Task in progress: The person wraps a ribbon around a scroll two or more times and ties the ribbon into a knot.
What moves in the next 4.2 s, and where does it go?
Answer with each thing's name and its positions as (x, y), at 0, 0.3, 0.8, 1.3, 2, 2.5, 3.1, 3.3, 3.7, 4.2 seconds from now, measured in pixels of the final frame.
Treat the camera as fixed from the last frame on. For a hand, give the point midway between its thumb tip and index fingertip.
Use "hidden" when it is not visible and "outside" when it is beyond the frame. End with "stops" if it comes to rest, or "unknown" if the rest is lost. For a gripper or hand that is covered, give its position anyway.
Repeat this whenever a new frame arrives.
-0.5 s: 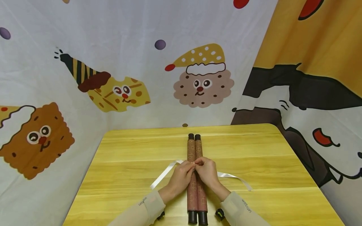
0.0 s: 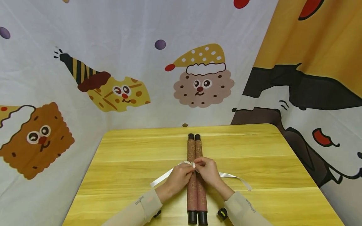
left hand: (196, 171) (196, 172) (196, 173) (190, 171) (184, 172) (183, 174) (181, 173) stops
right hand: (195, 164) (193, 163) (193, 165) (196, 160) (202, 157) (206, 155) (209, 154) (210, 155) (213, 158) (213, 163)

